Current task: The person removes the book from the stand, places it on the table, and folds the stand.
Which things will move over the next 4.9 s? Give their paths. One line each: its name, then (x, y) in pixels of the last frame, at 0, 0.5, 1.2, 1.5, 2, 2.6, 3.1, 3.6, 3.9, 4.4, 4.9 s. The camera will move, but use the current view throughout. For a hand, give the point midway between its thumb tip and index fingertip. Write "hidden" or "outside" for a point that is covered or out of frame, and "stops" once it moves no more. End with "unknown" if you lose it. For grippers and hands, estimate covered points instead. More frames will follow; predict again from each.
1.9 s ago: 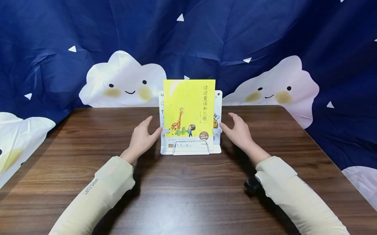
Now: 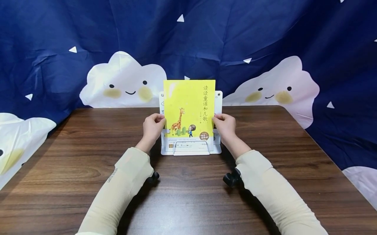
yellow children's book: (189, 115) (189, 115) (189, 114) (188, 113) (189, 111) (190, 104) (191, 97) (190, 92) (189, 88) (184, 86) (173, 96)
left hand: (169, 119) (169, 119) (168, 118) (168, 117) (168, 115) (168, 110) (169, 103) (167, 100) (166, 97) (161, 96) (151, 102)
right hand: (217, 117) (218, 117) (218, 116) (217, 116) (218, 113) (220, 107) (222, 101) (222, 96) (221, 93) (217, 90) (205, 96)

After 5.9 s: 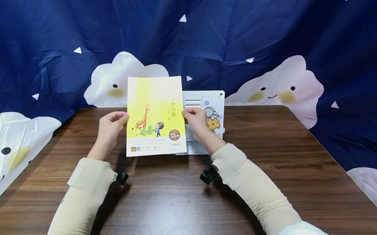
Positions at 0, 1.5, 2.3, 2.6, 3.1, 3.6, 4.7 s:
yellow children's book: (156, 116) (126, 136) (126, 143) (127, 143) (128, 145) (129, 147) (127, 149)
left hand: (132, 115) (105, 133) (107, 140) (109, 140) (111, 141) unknown
right hand: (186, 112) (157, 131) (156, 140) (157, 142) stops

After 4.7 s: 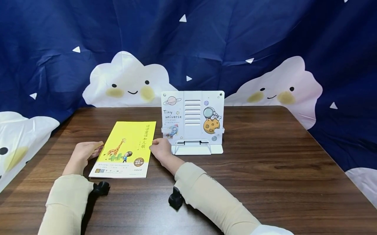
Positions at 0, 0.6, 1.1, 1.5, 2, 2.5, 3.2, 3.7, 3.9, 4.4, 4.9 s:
left hand: (107, 143) (101, 138) (106, 129) (122, 120) (146, 116) (156, 118) (169, 123) (173, 126) stops
right hand: (156, 145) (160, 142) (165, 137) (180, 126) (202, 116) (215, 114) (226, 120) (223, 125) (221, 127) stops

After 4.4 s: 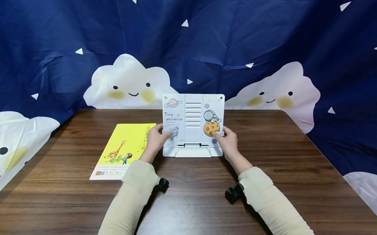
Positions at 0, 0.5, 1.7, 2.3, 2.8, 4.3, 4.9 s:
left hand: (175, 129) (175, 129) (172, 130) (170, 131) (170, 134) (179, 146) (185, 150)
right hand: (220, 130) (220, 130) (220, 125) (220, 124) (219, 123) (219, 120) (216, 120)

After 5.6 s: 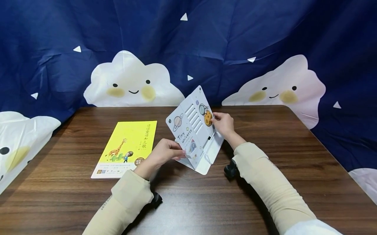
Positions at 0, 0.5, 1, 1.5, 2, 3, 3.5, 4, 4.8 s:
white folding book stand: (195, 129) (196, 129) (197, 130) (198, 130) (199, 131) (202, 132) stops
left hand: (191, 152) (195, 154) (200, 156) (205, 155) (210, 156) (218, 155) stops
right hand: (217, 116) (215, 115) (213, 114) (210, 113) (207, 114) (202, 114) stops

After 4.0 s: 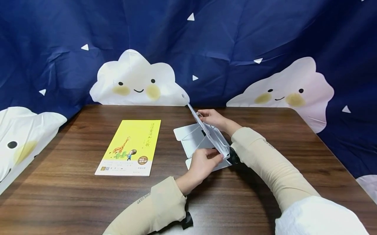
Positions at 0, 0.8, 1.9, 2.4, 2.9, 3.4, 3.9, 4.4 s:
left hand: (226, 154) (225, 157) (197, 139) (195, 144) stops
right hand: (203, 115) (204, 115) (213, 121) (217, 133) (218, 141) (217, 145) (220, 143) (230, 139)

